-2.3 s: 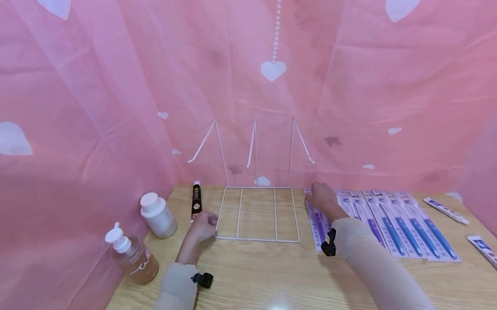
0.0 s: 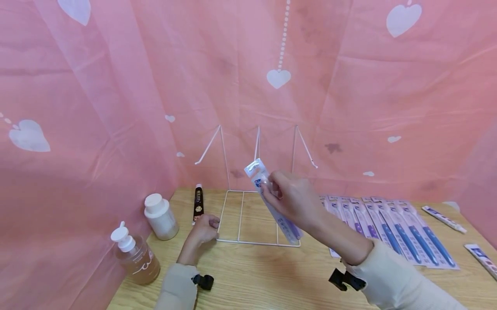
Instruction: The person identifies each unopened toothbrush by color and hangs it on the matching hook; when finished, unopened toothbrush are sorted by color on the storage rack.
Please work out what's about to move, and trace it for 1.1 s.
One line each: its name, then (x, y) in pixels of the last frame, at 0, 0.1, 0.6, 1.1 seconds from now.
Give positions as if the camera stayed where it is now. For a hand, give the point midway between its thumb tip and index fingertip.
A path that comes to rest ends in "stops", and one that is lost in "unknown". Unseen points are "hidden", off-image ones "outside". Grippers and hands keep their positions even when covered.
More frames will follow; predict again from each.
purple toothbrush in package: (273, 202) (271, 202) (266, 197) (260, 172)
right hand: (276, 189) (274, 189) (269, 181) (268, 160)

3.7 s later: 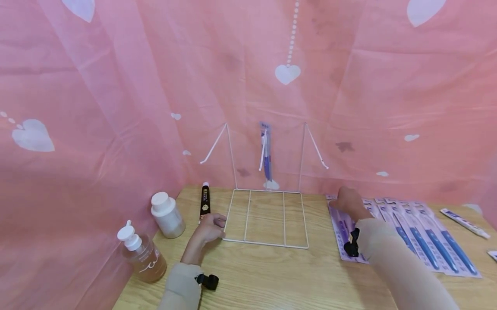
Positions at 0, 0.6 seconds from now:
right hand: (343, 204) (345, 194)

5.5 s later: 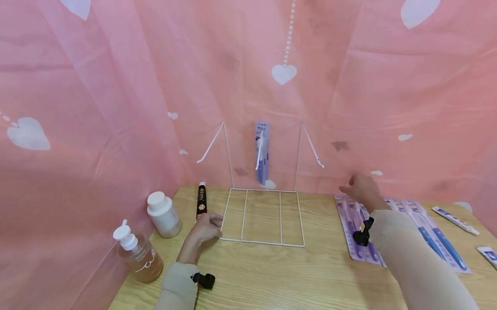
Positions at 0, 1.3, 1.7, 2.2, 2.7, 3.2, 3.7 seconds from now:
purple toothbrush in package: (350, 228) (345, 224) (336, 218) (304, 209) (280, 205) (272, 205) (267, 191)
right hand: (353, 189) (345, 199) (333, 191) (305, 188) (283, 187) (274, 187) (272, 176)

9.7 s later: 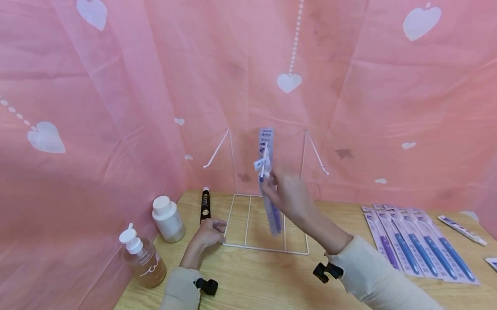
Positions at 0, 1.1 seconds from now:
purple toothbrush in package: (269, 197) (265, 167)
right hand: (276, 182) (274, 157)

